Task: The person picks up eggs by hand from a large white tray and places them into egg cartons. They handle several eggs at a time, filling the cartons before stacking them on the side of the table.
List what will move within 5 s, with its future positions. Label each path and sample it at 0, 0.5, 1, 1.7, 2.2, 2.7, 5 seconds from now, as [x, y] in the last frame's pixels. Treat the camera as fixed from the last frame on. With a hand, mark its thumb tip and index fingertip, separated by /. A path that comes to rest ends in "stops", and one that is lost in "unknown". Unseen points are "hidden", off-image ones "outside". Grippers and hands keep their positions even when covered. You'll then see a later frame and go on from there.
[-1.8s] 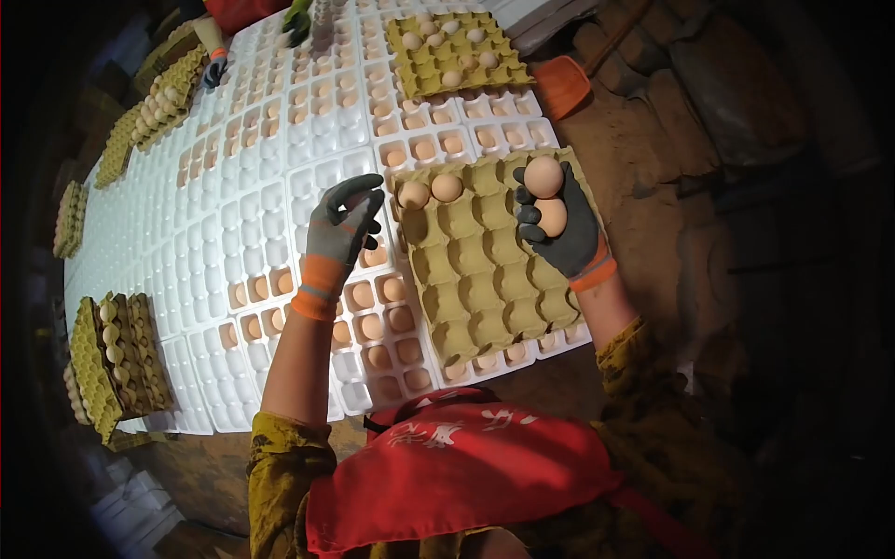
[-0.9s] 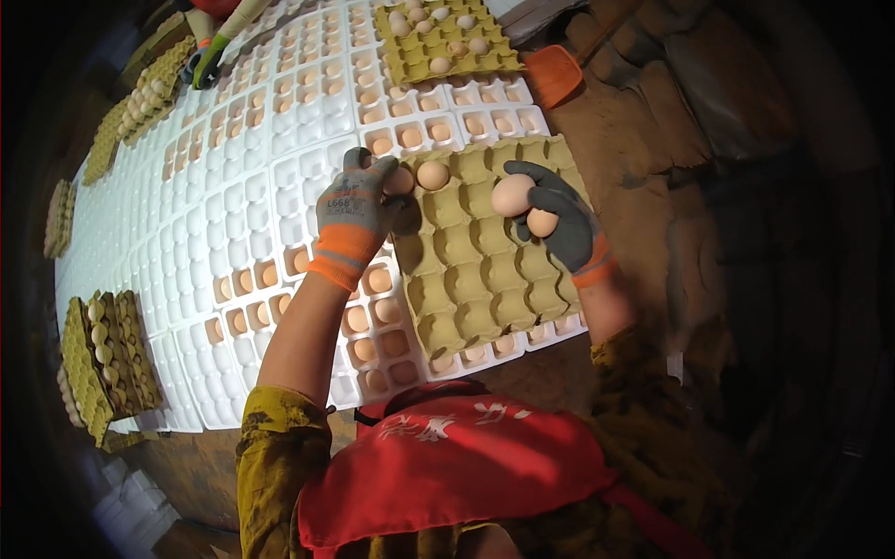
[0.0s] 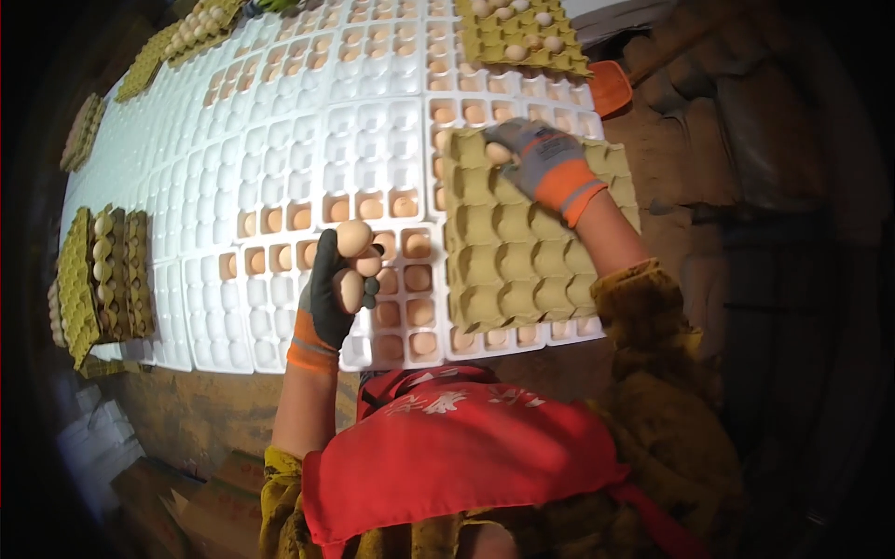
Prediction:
handful of brown eggs: [501, 151] [377, 298] [326, 284] [305, 280] stops
handful of brown eggs: [357, 261] [257, 311] [262, 294] [227, 288] [242, 292] stops
single brown egg: [518, 162] [518, 162] [518, 162] [518, 162] [549, 182] [530, 230] [321, 318]
left hand: [328, 233]/[372, 238] [271, 295]/[284, 289] [295, 294]/[288, 270] [248, 275]/[248, 258] [246, 274]/[243, 258] [293, 302]/[290, 282] [459, 273]/[441, 237]
right hand: [509, 158]/[501, 122] [377, 309]/[377, 278] [326, 296]/[328, 268] [358, 329]/[345, 308] [560, 198]/[554, 160] [562, 235]/[516, 216] [644, 248]/[664, 234]

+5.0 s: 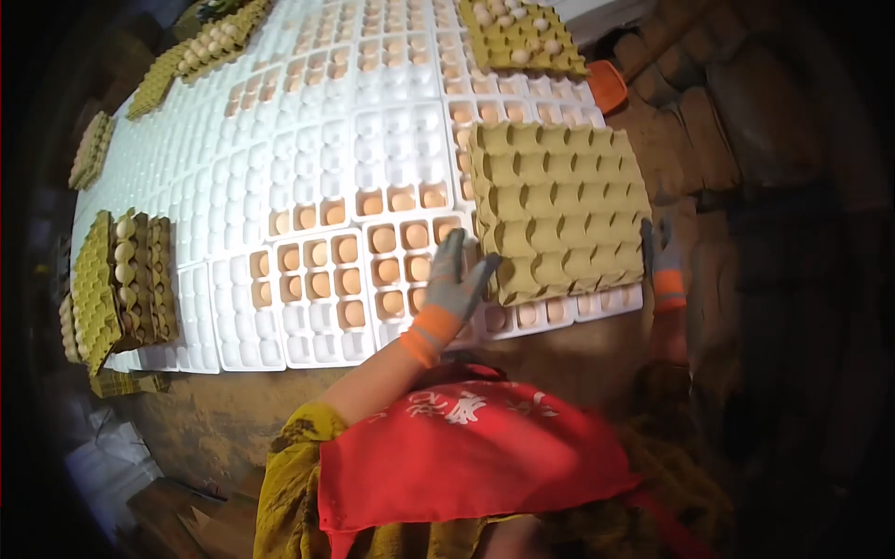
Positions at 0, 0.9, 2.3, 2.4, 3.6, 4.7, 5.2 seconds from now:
yellow cardboard egg tray: [559, 210] [57, 349] [89, 303] stops
handful of brown eggs: hidden hidden [509, 295] [509, 295] [485, 224] [300, 200] [300, 200]
handful of brown eggs: hidden hidden [536, 288] [536, 286] [538, 222] [382, 187] [382, 187]
left hand: [474, 267]/[454, 238] [82, 371]/[81, 376] [502, 314]/[509, 279] [503, 311]/[506, 279] [497, 237]/[476, 209] [274, 198]/[272, 177] [277, 206]/[282, 187]
right hand: [635, 225]/[651, 210] [224, 297]/[217, 261] [546, 302]/[540, 273] [546, 302]/[541, 272] [539, 234]/[540, 203] [416, 163]/[420, 149] [491, 198]/[491, 170]

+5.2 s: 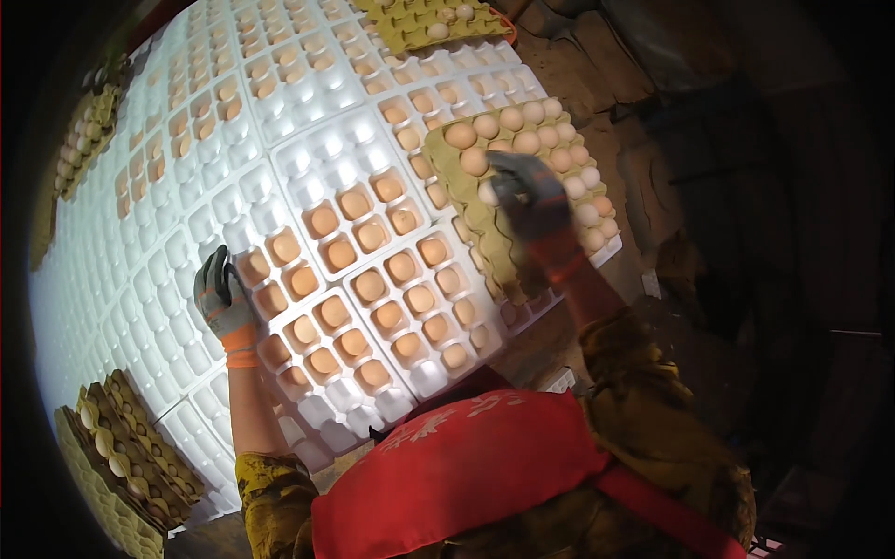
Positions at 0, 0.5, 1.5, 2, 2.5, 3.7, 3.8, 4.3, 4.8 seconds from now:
handful of brown eggs: hidden hidden [464, 209] [457, 204] [417, 174] [259, 262] [246, 246] [247, 226] [247, 226]
handful of brown eggs: hidden hidden hidden [541, 157] [554, 126] [336, 188] [320, 181] [332, 173] [332, 173]
left hand: [230, 274]/[227, 249] [387, 262]/[376, 234] [388, 270]/[373, 242] [479, 212]/[467, 181] [435, 168]/[424, 143] [268, 263]/[256, 252] [259, 250]/[234, 237] [221, 228]/[209, 210] [275, 214]/[264, 197]
right hand: [499, 190]/[493, 159] [540, 185]/[534, 159] [519, 82]/[504, 69] [555, 163]/[533, 140] [563, 134]/[541, 115] [329, 209]/[331, 181] [314, 198]/[314, 163] [362, 134]/[356, 112] [337, 176]/[341, 151]

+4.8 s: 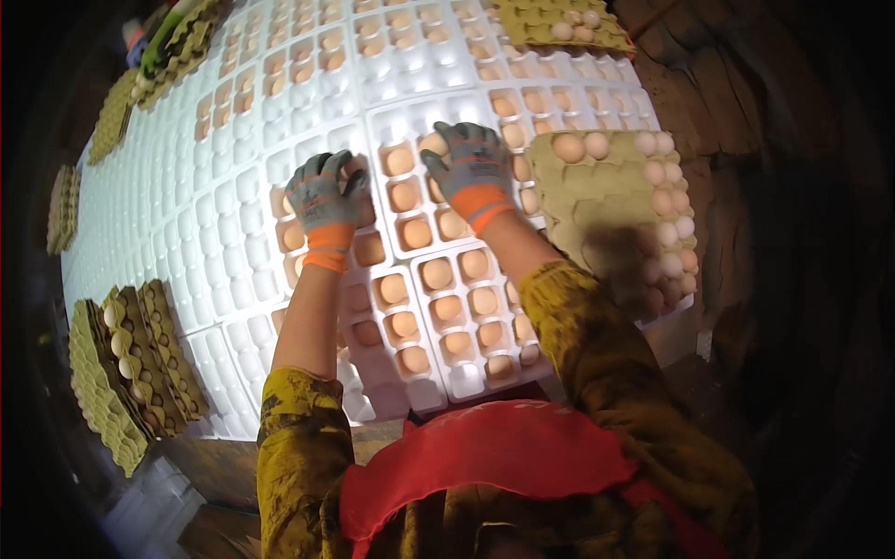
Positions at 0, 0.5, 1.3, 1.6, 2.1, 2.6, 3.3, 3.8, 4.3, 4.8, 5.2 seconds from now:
handful of brown eggs: hidden [600, 147] [606, 144] [607, 131] [653, 170] [563, 170] [323, 144] [283, 161] [269, 179] [316, 154] [316, 154]
handful of brown eggs: hidden hidden [698, 149] [646, 136] [677, 147] [679, 168] [401, 115] [426, 118] stops
left hand: [360, 176]/[352, 156] [460, 159]/[460, 130] [584, 144]/[582, 117] [592, 133]/[586, 114] [641, 179]/[639, 155] [530, 131]/[568, 148] [347, 153]/[334, 141] [292, 151]/[301, 132] [247, 164]/[284, 136] [300, 166]/[296, 140] [301, 166]/[293, 143]
right hand: [433, 155]/[442, 130] [624, 168]/[624, 139] [682, 144]/[681, 122] [652, 146]/[642, 128] [675, 178]/[666, 153] [688, 178]/[655, 165] [403, 125]/[417, 105] [484, 84]/[483, 67] [478, 113]/[479, 92] [468, 110]/[473, 92] [458, 178]/[455, 143]

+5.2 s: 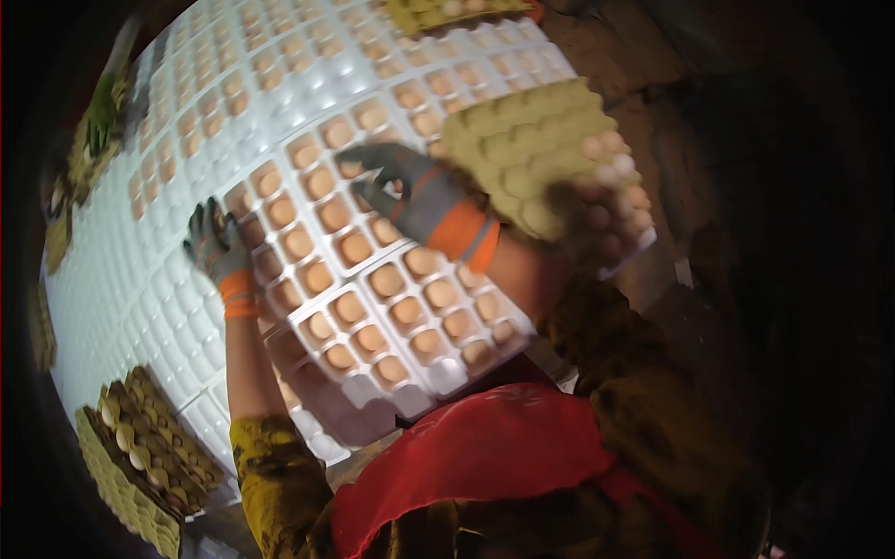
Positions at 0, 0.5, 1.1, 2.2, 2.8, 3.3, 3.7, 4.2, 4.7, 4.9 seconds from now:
handful of brown eggs: hidden [626, 248] hidden [514, 213] [221, 157] [225, 168] stops
handful of brown eggs: hidden hidden [662, 195] [609, 134] [295, 112] [316, 106] stops
handful of brown eggs: hidden hidden hidden hidden hidden hidden hidden [589, 181] [598, 145] [627, 140]
left hand: [233, 218]/[220, 199] [603, 278]/[608, 238] [625, 247]/[627, 218] [472, 193]/[493, 179] [256, 155]/[232, 148] [212, 168]/[205, 149] [204, 171]/[199, 159] [589, 251]/[597, 211] [592, 199]/[587, 175] [584, 195]/[573, 180]
right hand: [372, 186]/[361, 154] [651, 235]/[648, 210] [652, 205]/[645, 181] [617, 155]/[583, 125] [299, 128]/[304, 100] [347, 76]/[341, 62] [419, 149]/[406, 117] [605, 195]/[591, 170] [606, 155]/[598, 125] [629, 145]/[617, 111]

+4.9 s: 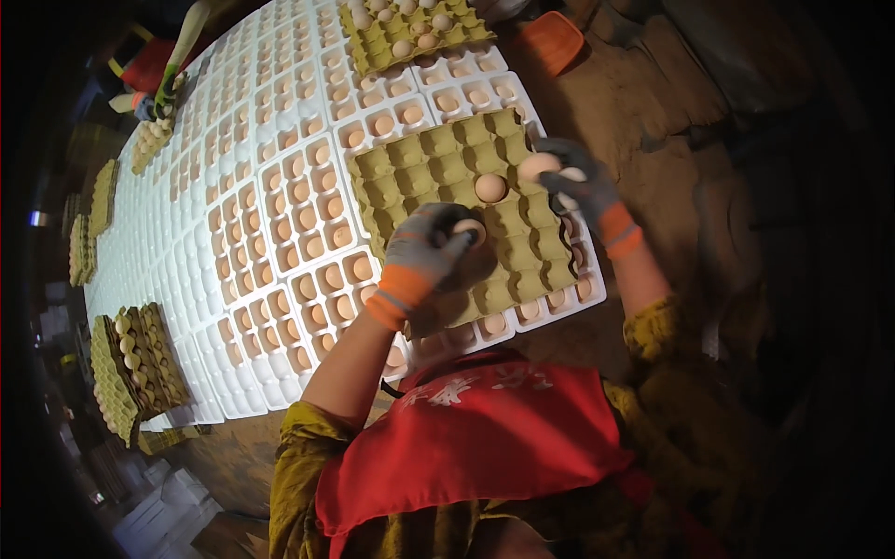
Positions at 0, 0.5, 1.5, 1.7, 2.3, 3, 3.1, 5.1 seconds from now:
yellow cardboard egg tray: [461, 217] [461, 217] [461, 217] [461, 217] [461, 217] [261, 274] [238, 283] [95, 403]
handful of brown eggs: [468, 233] [358, 246] [248, 151] [248, 151] hidden hidden hidden hidden
handful of brown eggs: [550, 173] [498, 174] [271, 127] [271, 127] hidden hidden hidden hidden
left hand: [467, 236]/[467, 219] [363, 247]/[371, 222] [233, 146]/[231, 134] [239, 144]/[236, 133] [351, 257]/[345, 232] [252, 381]/[214, 341] [232, 392]/[198, 356] [114, 432]/[113, 426]
right hand: [545, 179]/[541, 140] [506, 183]/[496, 148] [290, 114]/[293, 104] [301, 97]/[295, 89] [552, 190]/[558, 166] [363, 276]/[358, 201] [332, 284]/[325, 212] [131, 417]/[111, 396]

